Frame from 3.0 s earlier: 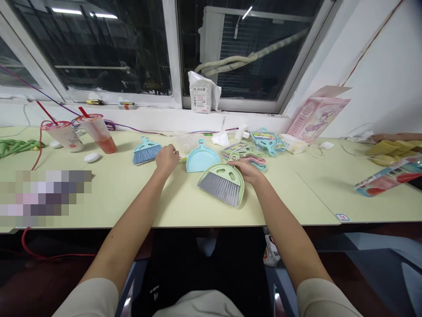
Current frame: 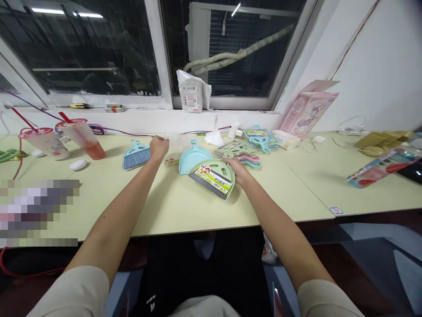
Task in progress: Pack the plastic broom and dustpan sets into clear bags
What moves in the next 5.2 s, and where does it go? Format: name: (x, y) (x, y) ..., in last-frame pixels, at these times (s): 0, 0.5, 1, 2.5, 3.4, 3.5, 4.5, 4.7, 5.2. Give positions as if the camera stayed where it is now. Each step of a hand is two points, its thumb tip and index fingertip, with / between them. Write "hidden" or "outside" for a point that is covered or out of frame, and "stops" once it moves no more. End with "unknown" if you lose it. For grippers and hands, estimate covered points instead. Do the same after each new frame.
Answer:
green broom and dustpan set: (215, 174) (217, 172) (228, 162) (170, 183) (181, 166) (185, 162) (203, 168) stops
yellow-green printed label card: (213, 178) (215, 174) (225, 163) (156, 182) (170, 166) (174, 160) (190, 169) (191, 165) (190, 165)
clear plastic bag: (178, 143) (171, 144) (204, 183) hidden (222, 166) (220, 164) (219, 170) stops
left hand: (166, 141)/(165, 141) (158, 140)/(153, 135) (184, 174)/(192, 169) (159, 184)/(160, 176) (172, 168)/(170, 162) (176, 162)/(174, 157) (193, 170)/(191, 165) (192, 166)/(192, 161) (190, 167)/(192, 162)
right hand: (221, 160)/(220, 160) (225, 157)/(223, 156) (235, 148)/(234, 151) unknown

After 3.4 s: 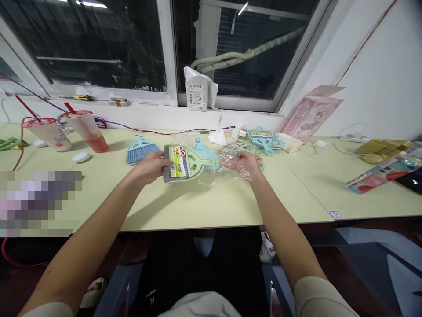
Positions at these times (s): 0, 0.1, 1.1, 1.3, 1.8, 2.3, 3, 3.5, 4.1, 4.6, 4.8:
green broom and dustpan set: (187, 163) (190, 159) (207, 166) (208, 163) (206, 163) (206, 163) (207, 163) (209, 163) (208, 163) (212, 165) (214, 160)
yellow-green printed label card: (178, 162) (182, 157) (197, 166) (198, 161) (196, 162) (197, 162) (199, 162) (202, 162) (199, 162) (204, 165) (206, 160)
clear plastic bag: (226, 166) (223, 163) (223, 170) (223, 171) (221, 170) (217, 168) (215, 167) (216, 167) (215, 167) (213, 168) (214, 165)
left hand: (177, 164)/(175, 158) (181, 159)/(180, 154) (197, 168)/(196, 163) (197, 164)/(197, 159) (194, 165)/(197, 160) (195, 164)/(198, 157) (192, 155)/(195, 156) (192, 158)/(194, 158) (194, 159)/(193, 157) (195, 161)/(194, 160) (197, 164)/(197, 160)

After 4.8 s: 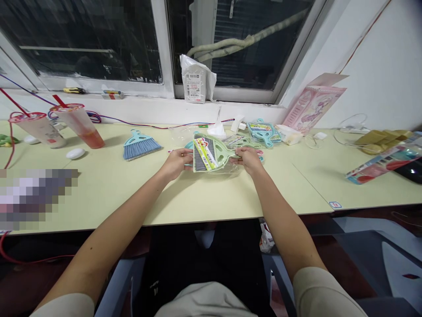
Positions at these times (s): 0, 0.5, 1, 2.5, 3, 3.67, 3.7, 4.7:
green broom and dustpan set: (213, 154) (214, 154) (211, 166) (211, 163) (208, 164) (211, 158) (211, 158) (210, 163)
yellow-green printed label card: (206, 154) (207, 154) (203, 167) (205, 160) (202, 161) (203, 156) (204, 156) (202, 161)
clear plastic bag: (213, 158) (213, 159) (211, 169) (209, 166) (208, 167) (209, 161) (209, 161) (208, 165)
left hand: (197, 158)/(196, 154) (195, 158)/(194, 156) (187, 149)/(185, 147) (199, 160)/(196, 152) (197, 163)/(196, 151) (192, 157)/(189, 145) (191, 157)/(189, 146) (188, 155)/(192, 150)

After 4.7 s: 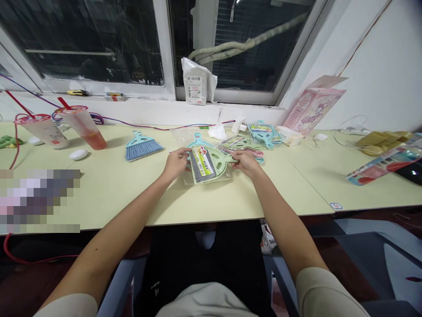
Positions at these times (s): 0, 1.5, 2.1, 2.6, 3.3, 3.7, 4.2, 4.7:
green broom and dustpan set: (211, 164) (214, 182) (216, 176) (217, 176) (215, 186) (215, 188) (215, 188) (211, 190)
yellow-green printed label card: (203, 162) (208, 181) (210, 174) (211, 174) (207, 184) stops
clear plastic bag: (209, 166) (212, 183) (214, 178) (215, 178) (210, 187) stops
left hand: (189, 156)/(193, 151) (197, 172)/(191, 159) (200, 168)/(192, 157) (204, 165)/(204, 167) (198, 169)/(200, 168) (203, 175)/(207, 168) (200, 182)/(198, 172) (181, 175)/(189, 179)
right hand: (232, 157)/(232, 156) (235, 174)/(236, 174) (237, 173)/(238, 172) (237, 171)/(238, 171) (239, 184)/(251, 190) (211, 167)/(203, 161) (210, 169)/(206, 169) (212, 165)/(213, 166)

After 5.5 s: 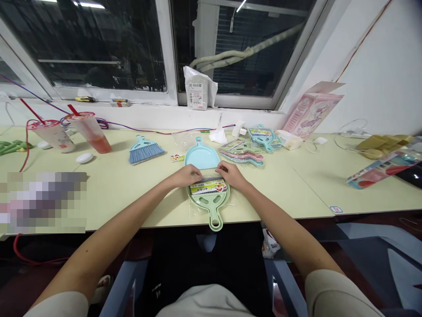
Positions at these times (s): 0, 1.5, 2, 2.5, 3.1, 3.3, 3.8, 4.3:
left hand: (203, 179)/(202, 182) (193, 178)/(198, 184) (193, 183)/(204, 188) (197, 187)/(204, 190) (186, 186)/(196, 181) (185, 189)/(194, 179) (193, 184)/(201, 185) (188, 178)/(193, 180)
right hand: (217, 170)/(218, 172) (227, 177)/(223, 180) (222, 177)/(221, 183) (221, 186)/(213, 186) (229, 183)/(222, 181) (229, 183)/(222, 181) (226, 182)/(217, 184) (207, 216)/(216, 203)

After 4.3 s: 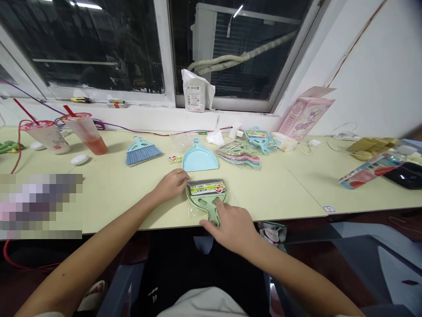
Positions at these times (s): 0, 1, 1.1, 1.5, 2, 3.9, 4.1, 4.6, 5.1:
green broom and dustpan set: (208, 195) (227, 165) (231, 149) (234, 145) (231, 148) (238, 144) stops
yellow-green printed label card: (208, 188) (222, 163) (227, 146) (229, 142) (227, 145) hidden hidden (229, 145) (229, 145)
clear plastic bag: (208, 195) (224, 167) (229, 150) (232, 146) (230, 148) (237, 143) stops
light blue dustpan: (200, 158) (200, 158) (200, 158) (200, 158) (200, 158) (213, 146) (217, 151) (208, 164) (206, 168)
blue hand broom: (142, 151) (142, 151) (142, 151) (142, 151) (142, 151) (142, 150) (143, 146) (198, 151) (205, 165)
left hand: (185, 180)/(191, 182) (175, 163)/(180, 164) (174, 163)/(179, 164) (173, 162)/(178, 165) (173, 163)/(178, 165) (139, 145)/(130, 147) (134, 140)/(130, 142) (188, 140)/(188, 143) (200, 154)/(198, 154)
right hand: (205, 218)/(213, 205) (249, 179)/(248, 178) (249, 160)/(246, 158) (247, 150)/(245, 147) (244, 148)/(243, 146) (224, 147)/(223, 145) (226, 150)/(226, 148) (217, 150)/(215, 154) (209, 157)/(211, 157)

